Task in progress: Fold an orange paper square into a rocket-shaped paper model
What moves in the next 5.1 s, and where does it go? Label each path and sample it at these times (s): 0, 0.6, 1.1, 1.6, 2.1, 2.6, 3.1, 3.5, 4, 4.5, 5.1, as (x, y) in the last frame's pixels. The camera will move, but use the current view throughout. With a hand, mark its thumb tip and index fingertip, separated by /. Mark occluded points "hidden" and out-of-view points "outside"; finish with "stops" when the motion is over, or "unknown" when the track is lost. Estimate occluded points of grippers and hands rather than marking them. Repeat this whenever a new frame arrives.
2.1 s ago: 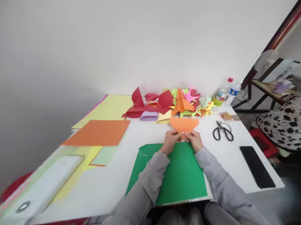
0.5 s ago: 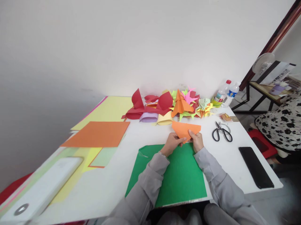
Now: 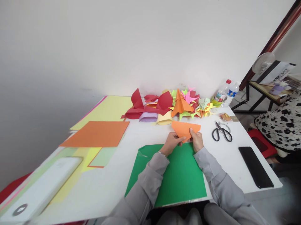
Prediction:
left hand: (187, 138)/(184, 141) (186, 137)/(184, 138) (185, 137)/(183, 138) (185, 135)/(182, 138) (185, 134)/(181, 139) (186, 136)/(183, 138) (185, 134)/(183, 137) (184, 133)/(181, 136) (185, 133)/(183, 136) (185, 133)/(183, 137) (183, 131)/(183, 134)
right hand: (190, 129)/(188, 137) (193, 127)/(191, 137) (195, 127)/(193, 135) (189, 129)/(190, 138) (186, 132)/(188, 139) (187, 131)/(188, 139) (186, 132)/(187, 137) (192, 129)/(189, 135) (182, 136)/(186, 139) (187, 132)/(188, 136) (195, 128)/(195, 132)

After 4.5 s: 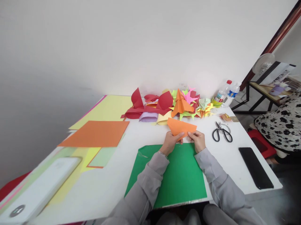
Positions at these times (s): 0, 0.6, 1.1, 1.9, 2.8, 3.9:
right hand: (187, 132)/(188, 137) (195, 128)/(195, 132) (191, 130)/(193, 134) (191, 130)/(191, 134) (194, 127)/(193, 134) (180, 138)/(182, 142)

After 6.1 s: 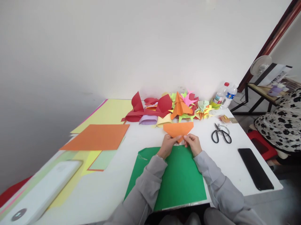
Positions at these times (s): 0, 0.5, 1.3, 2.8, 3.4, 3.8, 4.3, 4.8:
folded orange paper: (178, 129) (183, 133) (182, 133) (185, 125) (178, 143) (178, 144) (176, 142) (176, 143)
left hand: (182, 137)/(180, 139) (185, 140)/(184, 141) (184, 141)/(183, 142) (182, 139)/(182, 136) (184, 142)/(182, 138) (186, 144)/(183, 140) (183, 140)/(180, 137) (182, 140)/(180, 137)
right hand: (183, 136)/(185, 141) (185, 135)/(187, 142) (183, 136)/(185, 142) (190, 132)/(190, 136) (183, 139)/(186, 143) (183, 138)/(185, 143) (184, 137)/(185, 141) (185, 136)/(188, 143)

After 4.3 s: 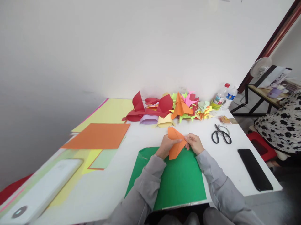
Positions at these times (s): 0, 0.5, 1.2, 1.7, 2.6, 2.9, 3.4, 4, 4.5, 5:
folded orange paper: (176, 142) (176, 143) (177, 142) (177, 141) (179, 145) (178, 142) (178, 142) (177, 140) (179, 136) (180, 136)
left hand: (183, 140)/(181, 137) (182, 140)/(180, 137) (183, 139)/(182, 136) (183, 138)/(180, 136) (186, 144)/(184, 140) (184, 138)/(182, 137) (184, 138)/(181, 137) (182, 137)/(179, 135) (180, 137)/(178, 129) (181, 137)/(181, 133)
right hand: (184, 137)/(185, 141) (185, 136)/(188, 143) (183, 137)/(187, 143) (185, 135)/(186, 144) (185, 137)/(188, 143) (181, 139)/(185, 143) (180, 140)/(184, 142) (184, 138)/(184, 133) (185, 137)/(185, 133) (185, 137)/(187, 131)

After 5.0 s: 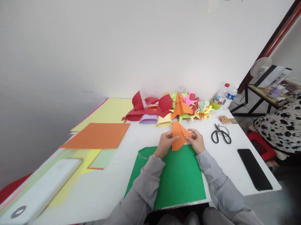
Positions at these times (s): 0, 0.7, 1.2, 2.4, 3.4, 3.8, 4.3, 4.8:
left hand: (181, 137)/(180, 132) (180, 137)/(180, 132) (176, 134)/(178, 132) (174, 133)/(176, 132) (180, 139)/(181, 134) (178, 133)/(179, 135) (174, 130)/(175, 135) (179, 135)/(179, 134)

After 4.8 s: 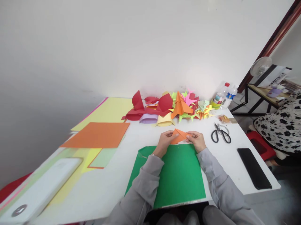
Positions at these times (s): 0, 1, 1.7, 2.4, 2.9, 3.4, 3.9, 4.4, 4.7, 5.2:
folded orange paper: (179, 136) (182, 130) (182, 131) (180, 132) (178, 133) (181, 138) (181, 138) (183, 138) (184, 136) (186, 144)
left hand: (179, 134)/(179, 133) (182, 134)/(182, 135) (182, 135)/(181, 138) (183, 135)/(181, 138) (184, 137)/(179, 140) (185, 141)/(184, 140) (187, 140)/(181, 142) (187, 142)/(182, 142) (187, 141)/(186, 141) (189, 147)/(187, 150)
right hand: (186, 136)/(186, 134) (187, 134)/(188, 134) (183, 138)/(184, 137) (182, 139)/(182, 140) (182, 140)/(183, 141) (187, 135)/(187, 135) (188, 137)/(189, 136) (190, 134)/(190, 136) (191, 132)/(191, 134) (186, 137)/(187, 136)

